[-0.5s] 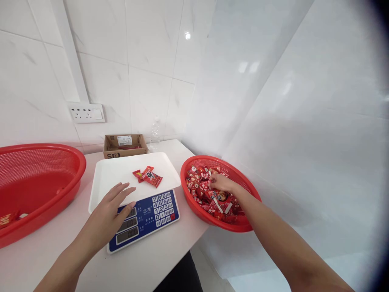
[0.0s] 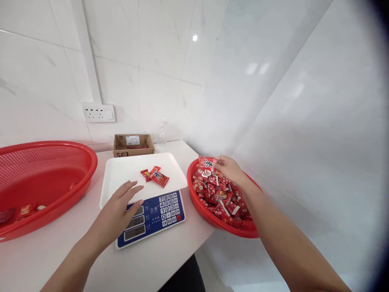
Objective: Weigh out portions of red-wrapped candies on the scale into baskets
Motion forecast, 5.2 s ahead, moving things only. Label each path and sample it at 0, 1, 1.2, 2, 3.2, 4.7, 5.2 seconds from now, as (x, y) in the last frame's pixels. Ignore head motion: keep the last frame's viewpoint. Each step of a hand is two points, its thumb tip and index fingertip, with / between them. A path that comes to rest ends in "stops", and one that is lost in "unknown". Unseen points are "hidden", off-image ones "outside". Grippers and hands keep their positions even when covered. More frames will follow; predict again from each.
red candy packet with black lettering: (207, 166) (174, 168) (169, 173) hidden hidden hidden hidden
red patterned candy packet: hidden hidden hidden hidden (171, 167) (166, 176) (166, 176)
right hand: (213, 165)/(213, 166) (174, 159)/(174, 161) (169, 165)/(169, 166) (203, 185)/(198, 178) (174, 166)/(171, 167) (208, 191)/(207, 193) (203, 203)/(197, 188)

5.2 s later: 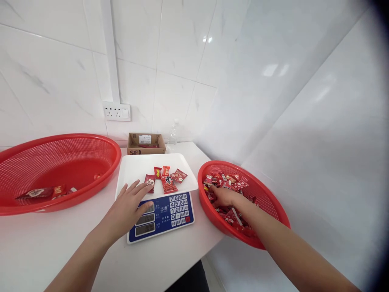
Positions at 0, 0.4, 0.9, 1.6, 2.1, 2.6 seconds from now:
small orange-red candy: hidden (212, 189) (194, 172) hidden hidden hidden
right hand: (214, 207)/(209, 191) (216, 193)/(213, 192) (196, 177)/(192, 170) (162, 189)/(156, 175) (208, 212)/(204, 195) (212, 216)/(209, 200)

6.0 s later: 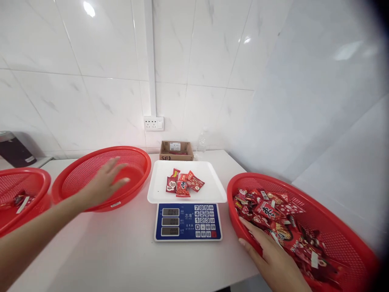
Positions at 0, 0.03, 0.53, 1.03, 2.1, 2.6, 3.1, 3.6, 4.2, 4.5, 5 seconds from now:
handful of red candies: (184, 183) (184, 183) (195, 183) (193, 173) hidden (109, 191) stops
small red and yellow candies: hidden hidden hidden hidden hidden hidden hidden (255, 177) (193, 169) (195, 173) (198, 186)
left hand: (127, 177)/(127, 165) (137, 180)/(137, 166) (206, 191)/(200, 180) (195, 173)/(194, 173) (145, 175)/(147, 167) (194, 209)/(195, 202) (193, 202)/(193, 194) (184, 195)/(185, 187) (180, 201)/(182, 188) unknown
right hand: (243, 238)/(240, 220) (243, 238)/(240, 220) (245, 238)/(240, 221) (245, 239)/(240, 221) (252, 218)/(244, 202) (240, 216)/(234, 202) (238, 227)/(231, 211) (246, 179)/(248, 180) (198, 165)/(195, 167) (200, 168)/(199, 170) (224, 175)/(224, 171)

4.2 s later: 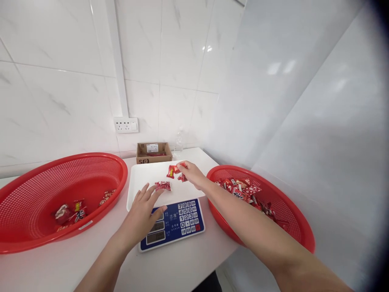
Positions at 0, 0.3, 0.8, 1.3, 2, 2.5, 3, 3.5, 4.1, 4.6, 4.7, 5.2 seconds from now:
small red and yellow candies: (174, 170) (176, 174) (181, 186) stops
red candy packet with black lettering: hidden hidden hidden (237, 190) (171, 182) stops
red snack packet with yellow picture: hidden hidden hidden hidden hidden hidden (236, 202) (201, 181) (192, 181) stops
dark red candy packet: hidden hidden hidden hidden hidden (226, 196) (232, 179) (201, 158) (201, 174) hidden hidden hidden
right hand: (178, 165)/(176, 168) (180, 168)/(179, 170) (202, 172)/(201, 168) (234, 191)/(234, 187) (208, 184)/(204, 176) (226, 201)/(224, 195) (228, 182)/(229, 179) (197, 160)/(199, 156) (197, 176)/(199, 171) (232, 222)/(229, 206) (229, 222)/(225, 208) (229, 227)/(223, 212)

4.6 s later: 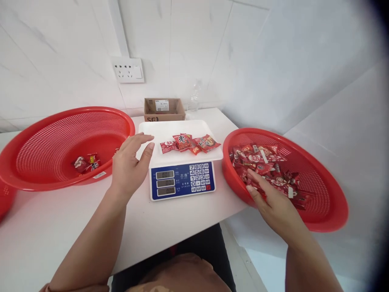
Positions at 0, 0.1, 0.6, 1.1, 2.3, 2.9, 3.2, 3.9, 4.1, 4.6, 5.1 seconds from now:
red and white candy packet: (168, 147) (168, 147) (177, 143) (151, 145) (203, 212) (213, 207) (209, 206) (301, 169) (291, 165) hidden hidden
red candy packet with black lettering: (182, 141) (182, 141) (182, 141) (182, 141) (182, 141) (182, 141) (173, 141) (164, 146) stops
red snack packet with yellow picture: (207, 144) (207, 144) (207, 144) (207, 144) (207, 144) (207, 144) (208, 142) (185, 146) stops
left hand: (151, 145)/(153, 139) (157, 147)/(157, 140) (185, 152)/(187, 135) (159, 148)/(160, 133) (200, 213)/(202, 189) (197, 155)/(194, 148) (212, 151)/(212, 138) (156, 165)/(155, 155) (152, 175)/(151, 165) (164, 187)/(163, 174) (155, 192)/(155, 180)
right hand: (249, 186)/(247, 171) (246, 186)/(242, 172) (245, 191)/(240, 176) (249, 196)/(239, 179) (204, 211)/(200, 196) (218, 208)/(210, 192) (215, 209)/(206, 191) (291, 173)/(287, 159) (290, 168)/(286, 156) (249, 164)/(243, 153) (247, 144)/(243, 141)

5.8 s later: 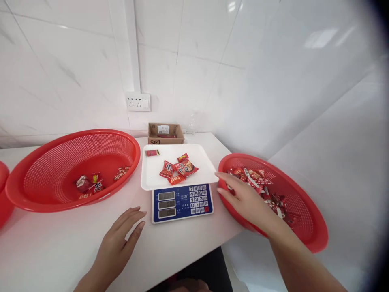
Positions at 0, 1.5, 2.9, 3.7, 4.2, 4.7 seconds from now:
red plastic basket: (76, 170) (76, 170) (76, 170) hidden hidden outside
small dark red candy: (152, 152) (152, 152) (175, 162) stops
left hand: (142, 226)/(145, 215) (146, 222)/(147, 215) (187, 169)/(186, 156) unknown
right hand: (221, 188)/(214, 174) (199, 226)/(199, 231) (203, 233)/(201, 239) (202, 233)/(200, 238) stops

